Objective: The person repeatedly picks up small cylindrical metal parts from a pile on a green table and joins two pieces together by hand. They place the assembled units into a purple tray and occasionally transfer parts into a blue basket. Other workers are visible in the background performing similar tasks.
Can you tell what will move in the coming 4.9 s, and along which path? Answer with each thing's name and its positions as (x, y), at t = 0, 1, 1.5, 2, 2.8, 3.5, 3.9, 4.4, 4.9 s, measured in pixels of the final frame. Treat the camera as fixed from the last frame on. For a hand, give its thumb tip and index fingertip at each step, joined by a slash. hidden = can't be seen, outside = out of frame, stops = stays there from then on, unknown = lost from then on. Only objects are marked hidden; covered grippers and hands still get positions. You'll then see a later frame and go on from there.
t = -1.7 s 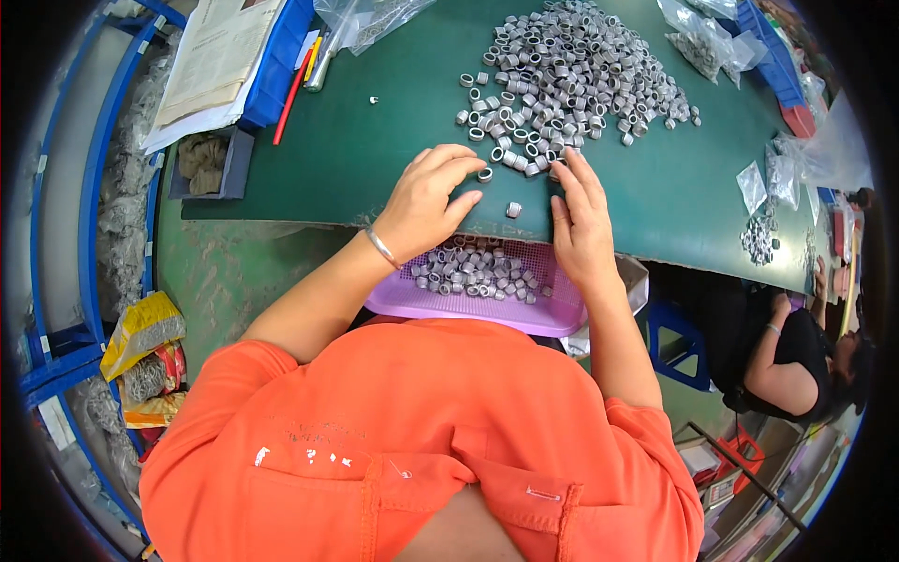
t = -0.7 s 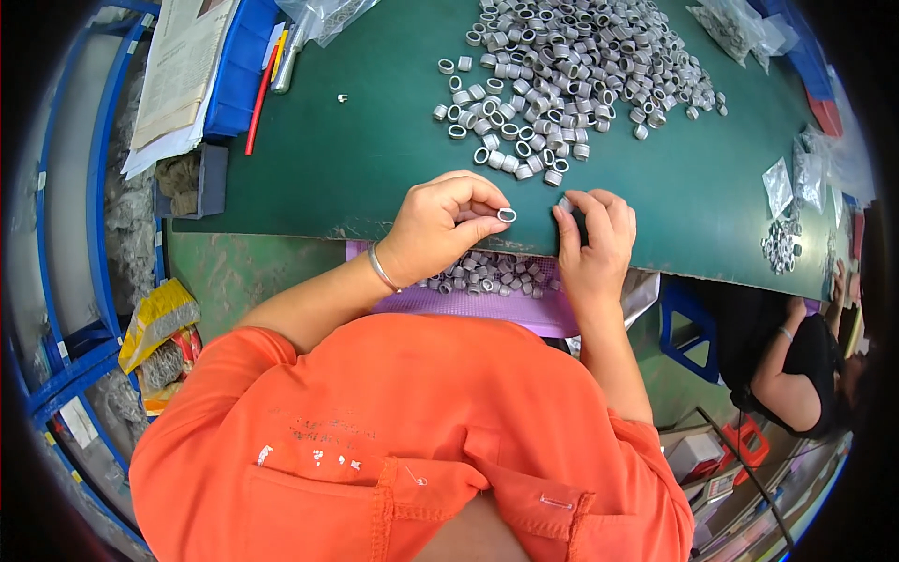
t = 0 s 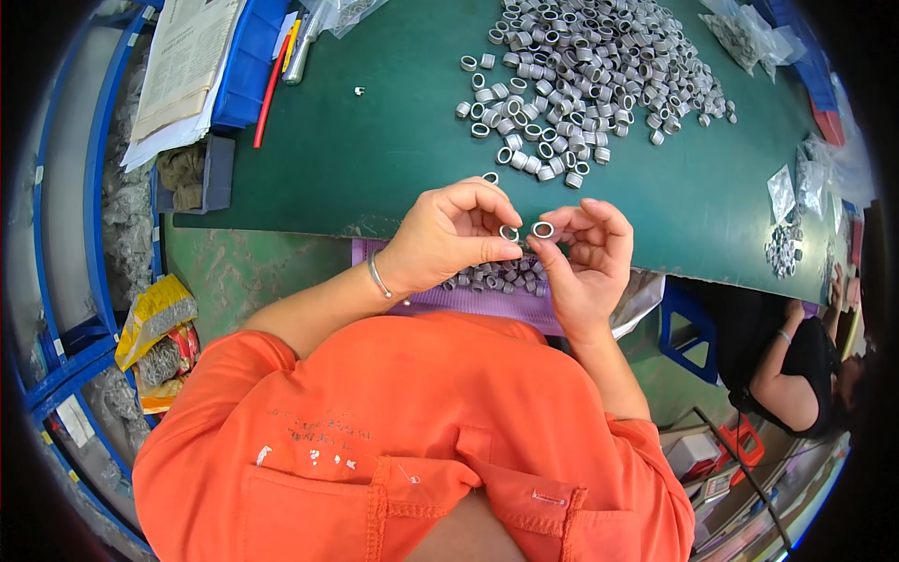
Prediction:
oval metal sleeve: (542, 229) (526, 232) (520, 259) hidden hidden hidden hidden hidden hidden
oval metal sleeve: (490, 178) (490, 178) (490, 178) (500, 187) (503, 210) (487, 205) (485, 197) (476, 201) (460, 198)
oval metal sleeve: (573, 180) (573, 180) (573, 180) (538, 172) (541, 209) (507, 255) hidden hidden hidden
oval metal sleeve: hidden hidden hidden hidden (564, 196) (564, 196) (551, 176) (507, 160) outside
left hand: (510, 253)/(513, 217) (503, 243)/(507, 233) (474, 194)/(473, 177) (489, 192)/(497, 172) (489, 210)/(501, 195) (479, 201)/(486, 190) (475, 199)/(484, 186) (466, 200)/(475, 192) (457, 197)/(462, 185)
right hand: (535, 242)/(582, 199) (540, 232)/(531, 218) (535, 264)/(538, 256) (535, 178)/(539, 157) (556, 218)/(544, 194) (532, 255)/(526, 244) (553, 187)/(552, 163) (516, 184)/(514, 167) outside

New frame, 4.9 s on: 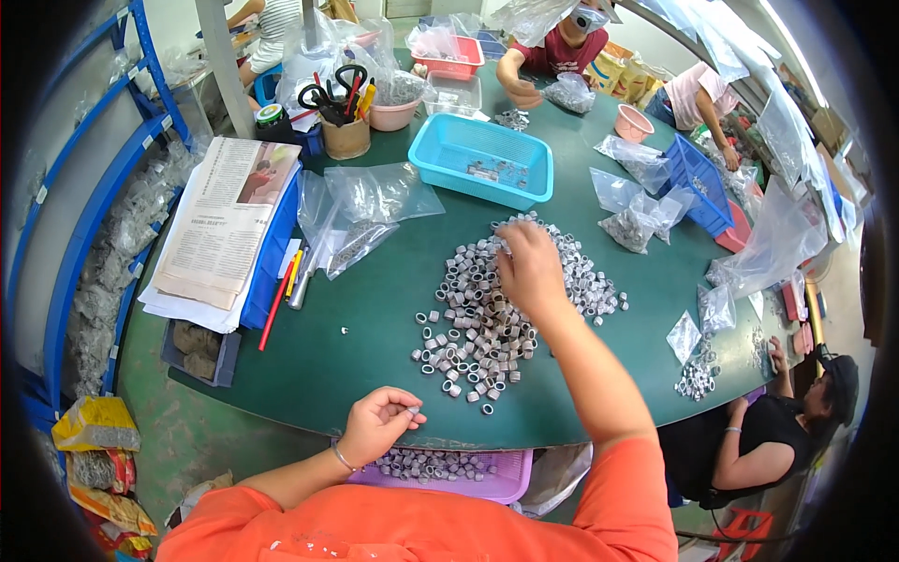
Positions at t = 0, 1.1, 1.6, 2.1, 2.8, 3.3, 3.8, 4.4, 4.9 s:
oval metal sleeve: (413, 412) (414, 407) (440, 413) (439, 432) (448, 438) (451, 445) (448, 446) (450, 449) hidden
oval metal sleeve: (487, 409) (487, 409) (486, 406) (447, 430) hidden hidden hidden hidden hidden
left hand: (411, 411)/(414, 402) (409, 413)/(413, 398) (433, 421)/(438, 405) (437, 431)/(440, 422) (439, 434)/(442, 431) (440, 450)/(444, 435) (438, 452)/(440, 431) (438, 452)/(441, 432) (441, 427)/(445, 414)
right hand: (503, 252)/(503, 235) (512, 188)/(512, 188) (497, 413)/(497, 402) (449, 437)/(460, 415) (453, 444)/(459, 430) (453, 452)/(472, 438) (451, 456)/(472, 439) (454, 457)/(477, 440) (493, 410)/(495, 400)

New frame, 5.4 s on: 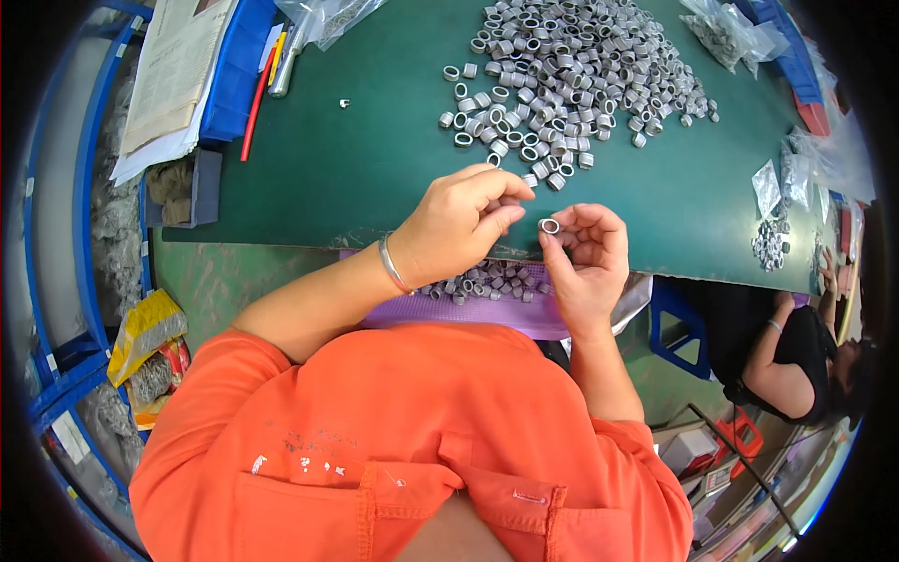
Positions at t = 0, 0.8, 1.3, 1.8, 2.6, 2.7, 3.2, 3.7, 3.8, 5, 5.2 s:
oval metal sleeve: (530, 180) (530, 180) (534, 208) (523, 229) hidden hidden hidden hidden hidden hidden hidden
oval metal sleeve: (499, 170) (499, 170) (492, 204) (504, 231) hidden hidden hidden hidden hidden hidden hidden
oval metal sleeve: (493, 160) (493, 160) (493, 160) (493, 160) (493, 160) (495, 175) (505, 200) hidden hidden hidden hidden
oval metal sleeve: (541, 169) (541, 169) (541, 169) (541, 169) (541, 169) (541, 169) (529, 205) (527, 244) (505, 255) hidden hidden
left hand: (515, 207)/(525, 196) (472, 239)/(484, 246) (494, 218)/(498, 197) (496, 241)/(500, 203) (480, 244)/(489, 233) (493, 195)/(501, 175) (501, 210)/(505, 170) (475, 268)/(493, 249) (485, 278)/(497, 245) outside (533, 88)/(535, 82)
right hand: (544, 235)/(573, 206) (529, 244)/(530, 234) (537, 222)/(554, 195) (530, 245)/(553, 207) (536, 237)/(534, 218) (541, 199)/(546, 179) (528, 219)/(537, 197) (525, 256)/(532, 230) (509, 268)/(516, 244) (558, 190)/(582, 169) (557, 195)/(592, 169)

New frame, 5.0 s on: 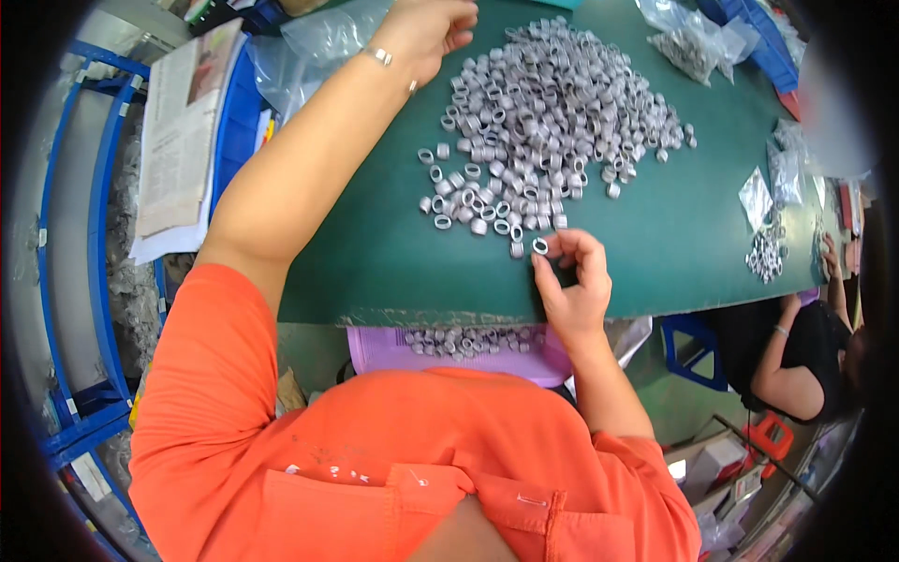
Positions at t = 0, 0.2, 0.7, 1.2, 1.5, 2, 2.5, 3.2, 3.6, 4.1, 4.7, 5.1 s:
oval metal sleeve: (517, 249) (517, 249) (517, 249) (517, 249) (514, 270) (507, 295) (501, 301) hidden hidden hidden hidden hidden
oval metal sleeve: (539, 246) (539, 253) (503, 289) hidden hidden hidden hidden hidden hidden hidden hidden hidden
oval metal sleeve: hidden hidden (477, 234) (477, 234) (485, 240) (481, 257) (491, 289) hidden hidden hidden hidden hidden
oval metal sleeve: hidden hidden hidden hidden hidden hidden hidden (521, 238) (518, 251) (516, 266) (501, 298) hidden
left hand: (467, 8)/(469, 4) (500, 169)/(503, 161) (495, 296)/(495, 281) (471, 291)/(475, 277) (486, 261)/(480, 252) (478, 260)/(485, 249) (486, 295)/(490, 279) (458, 258)/(456, 230) (475, 261)/(481, 245) (487, 279)/(488, 261) (492, 304)/(494, 294) (483, 342)/(483, 330)
right hand: (538, 259)/(558, 237) (536, 265)/(566, 238) (524, 289)/(523, 280) (518, 274)/(526, 266) (525, 267)/(533, 257) (520, 299)/(542, 259) (515, 304)/(537, 264) (521, 248)/(527, 237) (531, 252)/(534, 243) (519, 278)/(537, 256) (514, 305)/(527, 284) (502, 333)/(499, 327)

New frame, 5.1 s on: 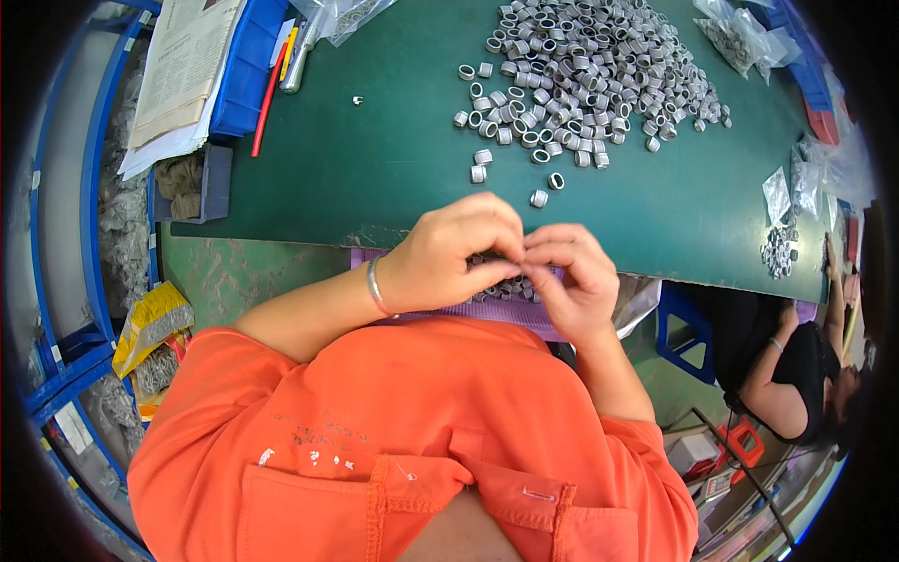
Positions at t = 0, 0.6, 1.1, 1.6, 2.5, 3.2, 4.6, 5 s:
oval metal sleeve: (538, 198) (544, 224) (540, 235) (521, 250) hidden hidden hidden hidden
oval metal sleeve: (478, 174) (478, 174) (478, 174) (478, 174) (488, 202) (490, 210) hidden hidden
oval metal sleeve: (483, 156) (483, 156) (483, 156) (483, 156) (483, 156) (483, 156) (486, 221) hidden
oval metal sleeve: hidden hidden hidden (584, 159) (584, 159) (528, 217) (528, 211) hidden
left hand: (510, 271)/(514, 255) (486, 198)/(497, 169) (523, 240)/(526, 225) (512, 260)/(512, 244) (485, 205)/(497, 187) (487, 210)/(498, 195) (479, 218)/(490, 203) (467, 282)/(478, 275)
right hand: (530, 264)/(531, 256) (546, 231)/(546, 207) (543, 245)/(539, 218) (527, 260)/(532, 249) (540, 248)/(526, 241) (525, 228)/(545, 198) (533, 221)/(530, 191) (530, 274)/(518, 256)

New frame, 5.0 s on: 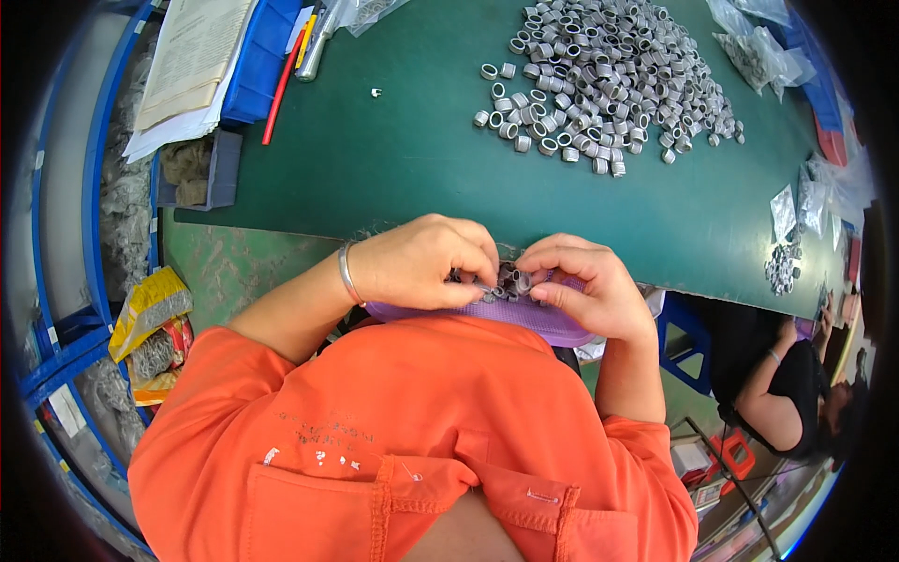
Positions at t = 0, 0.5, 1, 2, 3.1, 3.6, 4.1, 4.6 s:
oval metal sleeve: hidden (551, 180) (538, 220) (521, 224) (530, 218) (530, 229) hidden hidden
oval metal sleeve: hidden (517, 169) hidden hidden (480, 220) (477, 219) (474, 217) (470, 216)
oval metal sleeve: hidden hidden hidden (533, 173) (533, 173) (533, 173) (533, 173) (543, 213)
left hand: (480, 284)/(490, 278) (504, 178)/(523, 150) (522, 231)/(536, 205) (514, 226)/(526, 210) (523, 221)/(525, 219) (515, 215)/(522, 227) (499, 266)/(490, 260) (513, 228)/(508, 215)
right hand: (543, 279)/(532, 261) (554, 190)/(559, 171) (550, 225)/(546, 207) (527, 239)/(536, 230) (532, 239)/(547, 213) (529, 243)/(538, 219) (538, 227)/(534, 206) (543, 226)/(562, 193)

